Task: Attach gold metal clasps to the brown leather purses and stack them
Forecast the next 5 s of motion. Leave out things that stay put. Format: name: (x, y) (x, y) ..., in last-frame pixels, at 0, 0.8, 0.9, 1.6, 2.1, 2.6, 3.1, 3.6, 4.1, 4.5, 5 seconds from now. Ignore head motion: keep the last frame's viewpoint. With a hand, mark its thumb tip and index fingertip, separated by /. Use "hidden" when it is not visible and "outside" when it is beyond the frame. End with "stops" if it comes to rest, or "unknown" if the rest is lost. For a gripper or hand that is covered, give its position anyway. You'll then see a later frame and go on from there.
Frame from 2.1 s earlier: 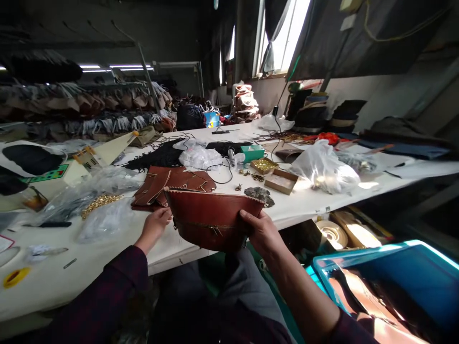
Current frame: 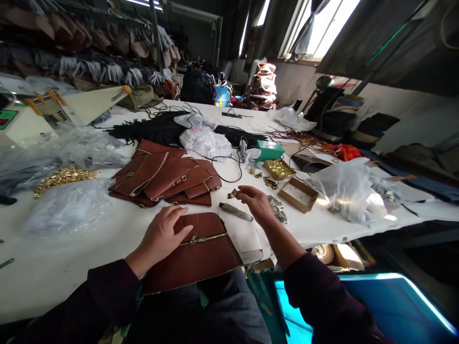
brown leather zip purse: (194, 250) (193, 242) (193, 242) (193, 242) (193, 242) (193, 242) (193, 242) (186, 253) (186, 261) (184, 263) (189, 287)
gold metal clasp: (233, 194) (202, 268) (203, 273) (199, 266) (202, 263) (202, 279) (203, 273) (195, 240) (195, 237) (194, 239) (206, 262)
left hand: (191, 225)/(191, 210) (197, 273)/(195, 247) (197, 277)/(194, 252) (202, 262)/(195, 263) (200, 277)/(204, 258) (199, 295)/(200, 285) (196, 284)/(199, 276) (184, 233)/(181, 222) (182, 234)/(189, 228) (183, 243)/(192, 237) (194, 269)/(212, 260)
right hand: (237, 196)/(236, 190) (212, 267)/(210, 249) (210, 273)/(207, 255) (204, 275)/(203, 261) (203, 270)/(206, 272) (199, 291)/(204, 290) (200, 282)/(206, 283) (197, 238)/(201, 241) (194, 239)/(196, 241) (191, 243)/(196, 246) (203, 269)/(209, 272)

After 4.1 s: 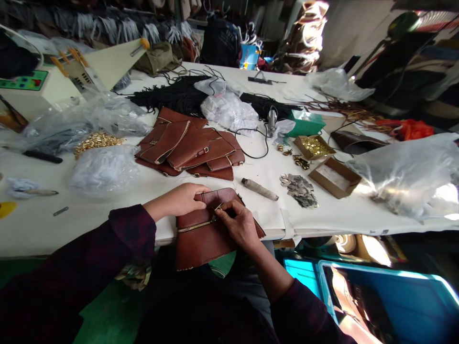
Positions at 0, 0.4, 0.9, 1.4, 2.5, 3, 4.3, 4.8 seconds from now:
brown leather zip purse: (209, 229) (209, 231) (216, 253) (215, 272) (228, 291) (219, 278) (234, 273) (227, 249)
gold metal clasp: (219, 208) (219, 210) (235, 233) (241, 246) (232, 260) (224, 237) (230, 238) (214, 271)
left hand: (205, 204)/(212, 199) (208, 212)/(216, 208) (221, 237)/(239, 232) (227, 249)/(228, 244) (231, 267)/(236, 251) (229, 251)/(235, 234) (231, 253)/(229, 220) (206, 304)/(219, 242)
right hand: (217, 210)/(220, 213) (217, 213)/(220, 217) (232, 239)/(237, 242) (237, 254)/(241, 255) (238, 248)/(242, 247) (221, 247)/(229, 247) (227, 242)/(233, 243) (200, 299)/(212, 260)

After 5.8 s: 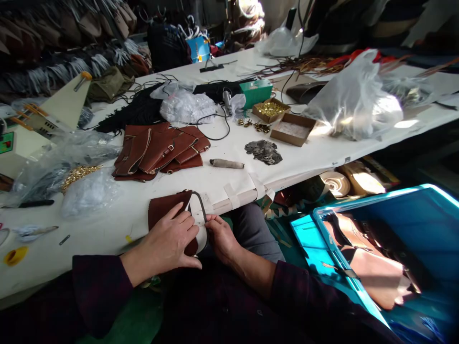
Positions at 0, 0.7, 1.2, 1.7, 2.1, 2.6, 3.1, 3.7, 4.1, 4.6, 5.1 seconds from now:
brown leather zip purse: (174, 216) (171, 219) (169, 220) (169, 222) (166, 220) (165, 221) (164, 220) (165, 219) (163, 220) stops
small metal backing plate: hidden hidden hidden hidden (206, 198) (191, 216) (191, 218) (193, 219) (191, 221) (191, 224) (191, 225)
hand tool with a wrapped grey handle: (227, 163) (227, 163) (227, 163) (227, 163) (227, 163) (227, 163) (227, 163) (219, 161) (194, 193) (192, 203) (187, 211)
left hand: (200, 261)/(195, 235) (201, 245)/(199, 219) (208, 248)/(201, 221) (201, 243)/(198, 219) (197, 243)/(193, 219) (195, 244)/(193, 221) (195, 243)/(195, 221) (196, 244)/(195, 221) (196, 242)/(194, 220) (195, 242)/(194, 217) (193, 242)/(192, 217)
right hand: (205, 225)/(207, 220) (204, 223)/(207, 222) (240, 179)/(240, 180) (249, 140)/(253, 141) (206, 187)/(209, 189) (194, 214)/(192, 217) (195, 214)/(189, 219) (211, 165)/(215, 158) (176, 175)/(187, 189) (170, 201)/(183, 209) (163, 210)/(179, 219)

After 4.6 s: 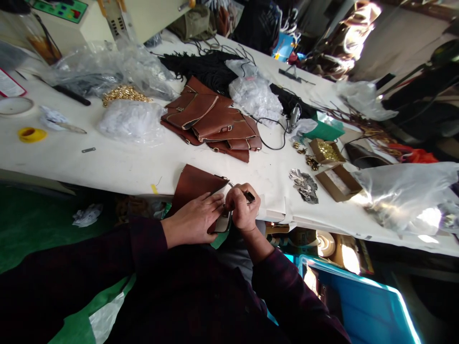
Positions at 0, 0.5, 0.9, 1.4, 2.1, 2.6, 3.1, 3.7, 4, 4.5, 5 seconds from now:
brown leather zip purse: (199, 194) (199, 193) (201, 197) (213, 215) (236, 234) (244, 215) (240, 215) (245, 217) (246, 217) (248, 214) (250, 214)
small metal backing plate: (224, 213) (225, 214) (225, 215) (234, 219) hidden hidden (221, 212) (223, 211) stops
hand tool with a wrapped grey handle: (242, 198) (243, 205) (245, 209) (246, 225) (227, 199) (237, 189) (244, 194) (247, 189) (249, 186) (245, 197) (245, 195)
left hand: (220, 232)/(230, 208) (220, 231)/(231, 209) (221, 232)/(231, 208) (234, 256)/(235, 233) (229, 234)/(226, 218) (232, 232)/(227, 217) (224, 216)/(216, 216) (230, 209)/(230, 215) (232, 208)/(231, 214) (240, 214)/(233, 217) (243, 217)/(233, 216)
right hand: (234, 188)/(236, 199) (238, 197)/(240, 211) (239, 202)/(242, 215) (236, 233)/(241, 236) (230, 211)/(230, 209) (221, 173)/(229, 189) (237, 174)/(238, 191) (244, 169)/(245, 186) (245, 167)/(248, 184) (234, 186)/(239, 199) (249, 183)/(249, 198)

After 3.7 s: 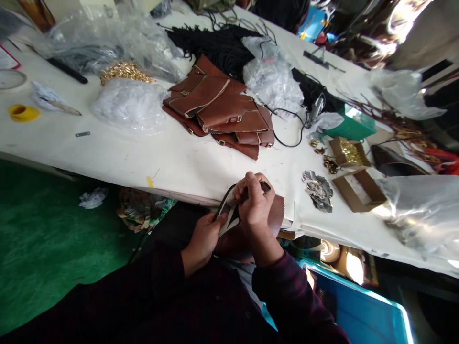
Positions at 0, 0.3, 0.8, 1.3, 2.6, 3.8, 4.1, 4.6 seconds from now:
brown leather zip purse: (247, 224) (248, 224) (251, 221) (254, 221) (235, 264) (236, 227) (230, 236) (226, 232)
small metal backing plate: (223, 213) (224, 213) (225, 212) (226, 211) (237, 242) (247, 213) (239, 217) hidden
hand tool with a wrapped grey handle: (252, 192) (255, 188) (249, 200) (249, 198) (293, 167) stops
strip of translucent tape: hidden hidden hidden hidden (317, 234) (292, 238) (246, 220) (235, 219)
left hand: (231, 213)/(230, 219) (233, 212)/(231, 218) (241, 220)/(234, 222) (245, 224)/(234, 220) (237, 241)/(225, 237) (244, 220)/(246, 209) (240, 225)/(249, 217) (232, 222)/(249, 215)
right hand: (251, 171)/(251, 190) (253, 168)/(254, 187) (237, 190)/(242, 205) (256, 190)/(254, 207) (315, 233)/(314, 230) (300, 245)/(296, 250) (246, 225)/(249, 228) (243, 223)/(246, 226)

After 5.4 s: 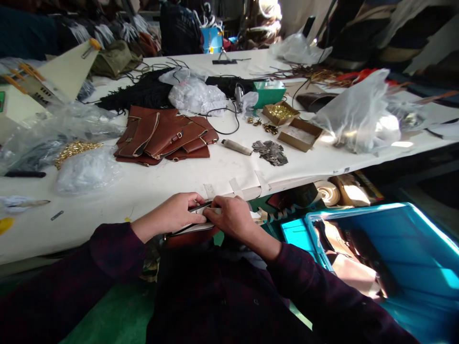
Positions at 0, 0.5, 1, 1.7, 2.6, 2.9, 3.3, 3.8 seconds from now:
brown leather zip purse: (192, 227) (188, 232) (187, 234) (193, 238) (230, 236) (235, 241) hidden hidden
left hand: (207, 218)/(209, 207) (204, 214)/(201, 213) (202, 212)/(198, 214) (198, 217)/(200, 214) (230, 213)/(225, 217) (244, 221)/(236, 227) (218, 194)/(225, 179) (132, 148)/(137, 143)
right hand: (208, 210)/(213, 210) (208, 211)/(210, 210) (203, 213)/(211, 213) (248, 208)/(250, 215) (293, 205)/(285, 197) (267, 247)/(267, 239) unknown

